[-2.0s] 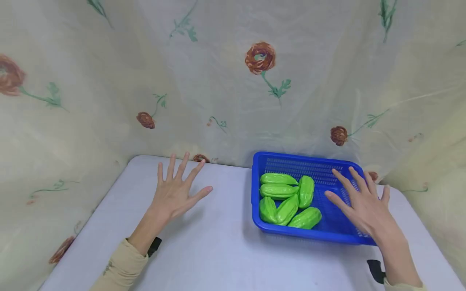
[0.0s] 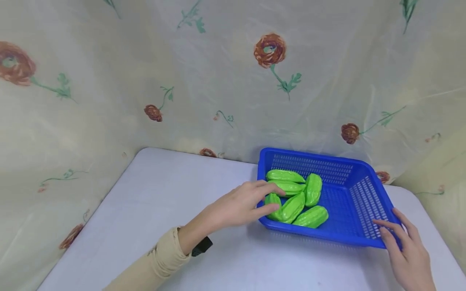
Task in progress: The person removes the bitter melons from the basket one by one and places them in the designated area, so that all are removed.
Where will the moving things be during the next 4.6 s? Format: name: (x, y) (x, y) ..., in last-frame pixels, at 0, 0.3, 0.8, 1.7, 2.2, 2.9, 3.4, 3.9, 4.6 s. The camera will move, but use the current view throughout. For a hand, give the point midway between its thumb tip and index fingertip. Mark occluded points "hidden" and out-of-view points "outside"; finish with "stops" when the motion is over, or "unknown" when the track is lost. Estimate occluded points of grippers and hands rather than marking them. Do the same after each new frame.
green bitter melon: (313, 190) (313, 190) (313, 190) (313, 190) (313, 190) (313, 190) (316, 191) (318, 192) (323, 177)
left hand: (284, 197) (290, 191) (306, 188) (328, 175) (331, 169) (322, 171) unknown

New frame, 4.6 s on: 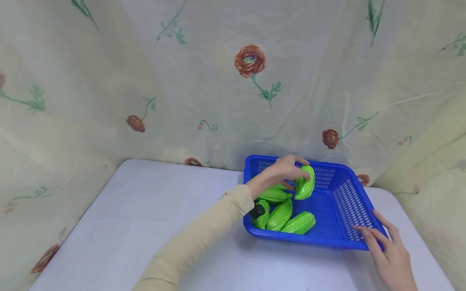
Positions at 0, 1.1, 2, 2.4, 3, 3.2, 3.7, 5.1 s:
green bitter melon: (305, 183) (239, 162) (226, 180) stops
left hand: (310, 170) (241, 150) (231, 167) (232, 168) (231, 169) (231, 169) (229, 168) (289, 159)

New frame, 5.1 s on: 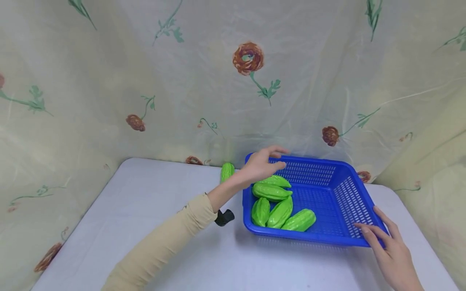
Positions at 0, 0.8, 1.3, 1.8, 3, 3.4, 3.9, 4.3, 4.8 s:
green bitter melon: (299, 221) (299, 221) (299, 221) (299, 221) (299, 221) (302, 219) (303, 214) (301, 208) (294, 199)
left hand: (288, 157) (319, 174) (322, 185) (319, 195) (315, 208) (314, 203) (314, 195) (310, 187) (303, 178)

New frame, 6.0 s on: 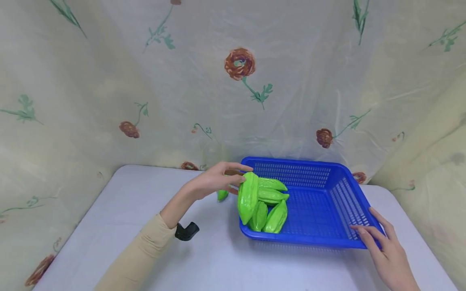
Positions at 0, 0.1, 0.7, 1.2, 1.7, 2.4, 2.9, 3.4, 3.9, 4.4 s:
green bitter melon: (248, 197) (243, 196) (215, 183) (206, 187) (208, 186) (210, 184) stops
left hand: (254, 172) (249, 172) (217, 164) (211, 167) (212, 167) (214, 166) (214, 166) (212, 163) (228, 156) (265, 165)

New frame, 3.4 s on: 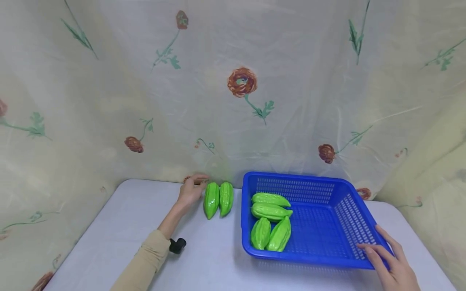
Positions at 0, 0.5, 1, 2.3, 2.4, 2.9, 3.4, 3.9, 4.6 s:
left hand: (214, 178) (230, 171) (267, 180) (306, 190) (306, 190) (306, 188) (309, 196) (310, 206) (310, 206)

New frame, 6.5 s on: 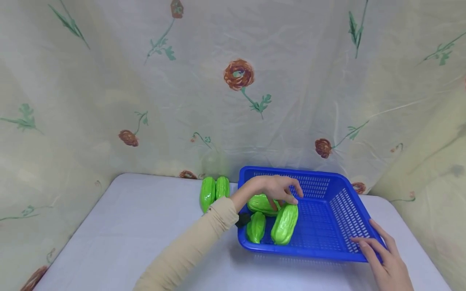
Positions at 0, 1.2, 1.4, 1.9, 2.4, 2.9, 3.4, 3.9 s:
green bitter melon: (285, 224) (244, 205) (228, 199) (197, 194) (193, 196) stops
left hand: (300, 197) (255, 177) (239, 172) (206, 171) (200, 174) (196, 169) (196, 175) (199, 170)

